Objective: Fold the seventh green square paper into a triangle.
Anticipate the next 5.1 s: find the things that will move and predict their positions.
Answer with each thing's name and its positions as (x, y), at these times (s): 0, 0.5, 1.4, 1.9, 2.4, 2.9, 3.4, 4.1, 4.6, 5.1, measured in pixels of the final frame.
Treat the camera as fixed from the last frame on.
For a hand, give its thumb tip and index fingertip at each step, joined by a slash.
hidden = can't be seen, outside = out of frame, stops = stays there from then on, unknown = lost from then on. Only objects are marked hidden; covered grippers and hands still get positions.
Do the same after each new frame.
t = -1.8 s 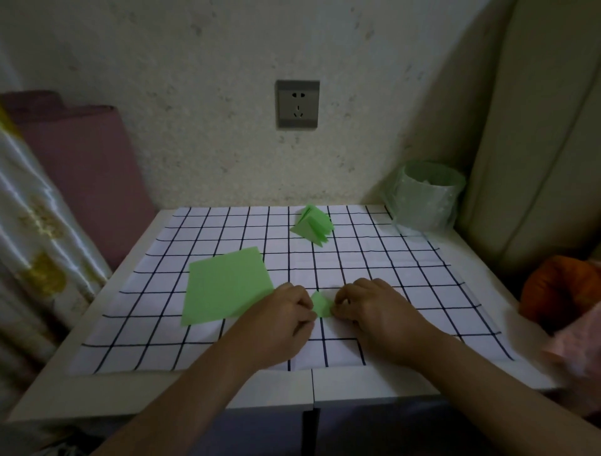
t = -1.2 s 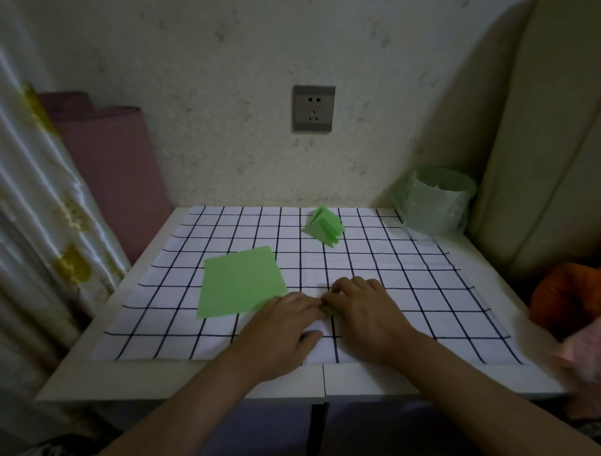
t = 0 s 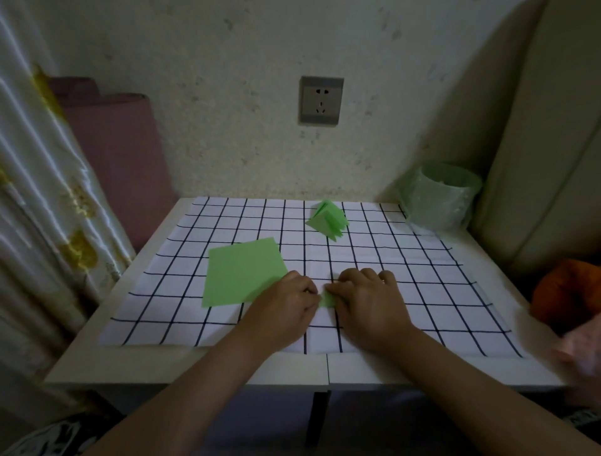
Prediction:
green paper folded into a small triangle: (327, 298) (323, 300) (337, 298) (342, 297) (330, 296) (328, 298) (343, 279) (340, 296) (332, 296) (328, 292)
left hand: (317, 299)/(320, 301) (313, 312)/(311, 313) (335, 323)/(341, 306) (347, 322)/(351, 303) (320, 293)/(319, 303) (320, 294)/(323, 287) (330, 282)/(333, 285) (319, 278)/(319, 286) (315, 281)/(318, 289) (309, 274)/(311, 282)
right hand: (337, 295)/(331, 291) (337, 299)/(330, 290) (363, 314)/(366, 328) (372, 310)/(373, 320) (341, 295)/(332, 296) (333, 299)/(328, 284) (340, 284)/(345, 281) (338, 277)/(336, 281) (330, 278)/(330, 281) (345, 279)/(348, 285)

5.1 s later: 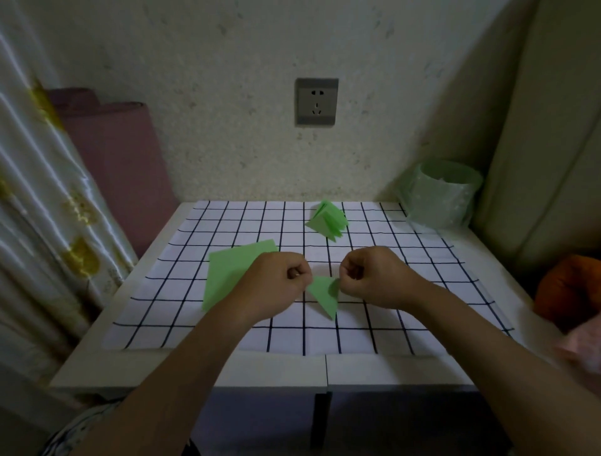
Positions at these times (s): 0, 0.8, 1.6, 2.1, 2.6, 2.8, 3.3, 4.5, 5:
green paper folded into a small triangle: (326, 292) (345, 273) (327, 295) (329, 293) (331, 295) (328, 297) (323, 300) (325, 248) (325, 238)
left hand: (306, 275)/(308, 283) (297, 277)/(299, 287) (319, 301)/(320, 295) (301, 308)/(332, 304) (317, 308)/(333, 307) (307, 311)/(327, 304) (295, 315)/(308, 312) (313, 247)/(315, 245) (309, 240)/(309, 227)
right hand: (343, 279)/(346, 285) (345, 257)/(345, 266) (339, 285)/(328, 280) (342, 311)/(335, 309) (351, 308)/(342, 300) (347, 308)/(337, 306) (344, 303)/(334, 304) (333, 249)/(331, 250) (330, 250)/(336, 240)

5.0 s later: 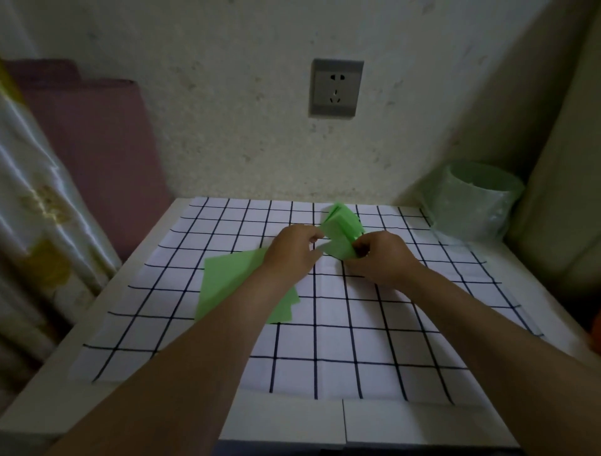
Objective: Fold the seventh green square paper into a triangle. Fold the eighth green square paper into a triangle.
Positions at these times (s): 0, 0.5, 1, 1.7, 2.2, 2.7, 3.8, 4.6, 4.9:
green paper folded into a small triangle: (339, 246) (331, 236) stops
green square paper being folded: (235, 281) (235, 281) (235, 281) (241, 284) (245, 289) (244, 269) (356, 296) (349, 275) (347, 276)
left hand: (320, 248)/(321, 233) (311, 241)/(313, 225) (312, 240)/(313, 225) (243, 308)/(227, 256) (231, 301)/(232, 269) (223, 268)/(229, 256) (354, 292)/(342, 293) (339, 263)/(337, 269) (337, 259)/(344, 256)
right hand: (345, 261)/(351, 249) (341, 249)/(348, 250) (344, 247)/(350, 248) (258, 300)/(259, 257) (255, 304)/(259, 268) (275, 295)/(258, 235) (367, 308)/(391, 316) (369, 270)/(372, 276) (371, 277)/(375, 283)

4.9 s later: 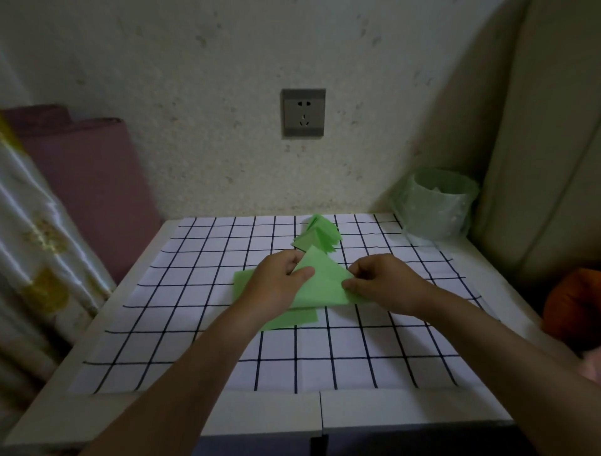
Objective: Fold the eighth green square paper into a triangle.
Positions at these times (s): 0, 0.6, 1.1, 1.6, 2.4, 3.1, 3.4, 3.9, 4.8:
green square paper being folded: (321, 281) (329, 285) (330, 287) (333, 289) (341, 321) (345, 337) (342, 323) stops
left hand: (311, 267)/(317, 264) (318, 266)/(323, 251) (319, 267)/(326, 261) (321, 266)/(324, 248) (328, 301)/(325, 290) (335, 331)/(344, 332) (331, 338)/(338, 341) (326, 379)/(338, 367) (331, 377)/(346, 355)
right hand: (343, 281)/(347, 286) (343, 268)/(332, 270) (341, 267)/(343, 283) (344, 265)/(340, 277) (348, 300)/(353, 308) (338, 310)/(335, 306) (355, 329)/(339, 331) (357, 334)/(343, 331) (368, 367)/(371, 372)

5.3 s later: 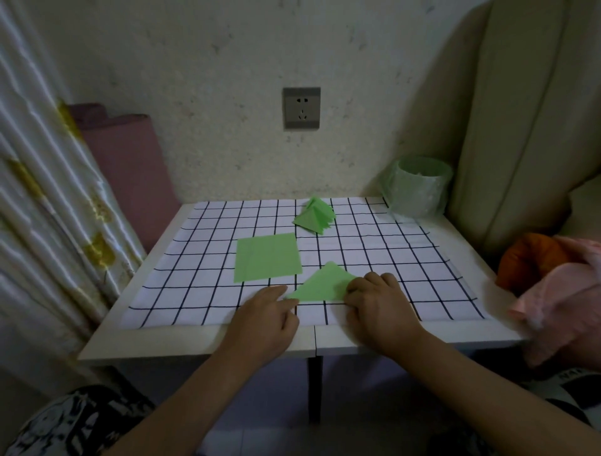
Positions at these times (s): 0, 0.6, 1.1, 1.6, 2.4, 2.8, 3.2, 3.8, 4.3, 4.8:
green square paper being folded: (327, 285) (336, 280) (347, 283) (351, 283) (336, 259) (312, 240) (315, 238) (323, 245) (328, 256) (330, 268)
left hand: (290, 311)/(297, 298) (327, 301)/(331, 296) (354, 312)/(354, 295) (347, 302)/(350, 291) (327, 250)/(330, 249) (300, 241)/(307, 238) (314, 250)/(316, 237) (315, 246)/(320, 247) (307, 247)/(314, 231) (305, 258)/(311, 248)
right hand: (353, 309)/(357, 316) (350, 308)/(353, 314) (379, 305)/(386, 309) (386, 300)/(388, 296) (350, 242)/(341, 221) (334, 261)/(322, 243) (327, 247)/(330, 254) (335, 242)/(334, 241) (337, 250)/(337, 254) (335, 257)/(337, 261)

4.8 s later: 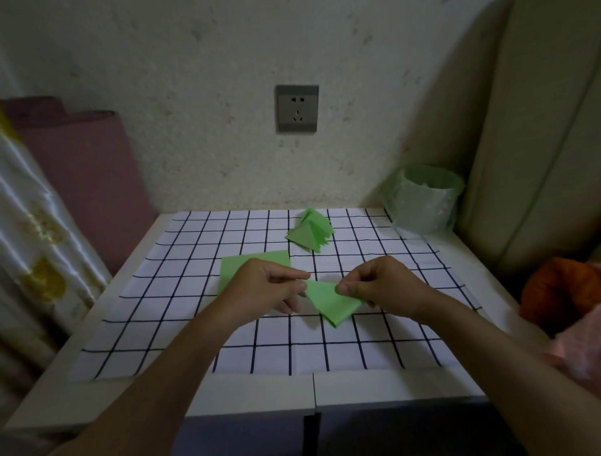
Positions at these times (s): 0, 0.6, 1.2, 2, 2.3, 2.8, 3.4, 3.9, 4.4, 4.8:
green square paper being folded: (332, 300) (327, 311) (334, 325) (343, 315) (346, 317) (340, 319) (349, 312) (345, 316) (331, 322) (327, 298)
left hand: (302, 287)/(309, 275) (303, 295)/(307, 293) (315, 316)/(331, 319) (334, 326)/(334, 320) (332, 327)/(346, 322) (315, 343)/(338, 335) (343, 328)/(349, 326) (351, 337)/(348, 318) (340, 344)/(334, 322) (324, 288)/(328, 285)
right hand: (338, 287)/(340, 292) (331, 296)/(336, 298) (326, 307)/(334, 305) (360, 349)/(337, 334) (362, 325)/(346, 316) (367, 329)/(357, 332) (365, 317)/(346, 305) (381, 311)/(369, 302) (350, 321)/(346, 324) (340, 284)/(335, 286)

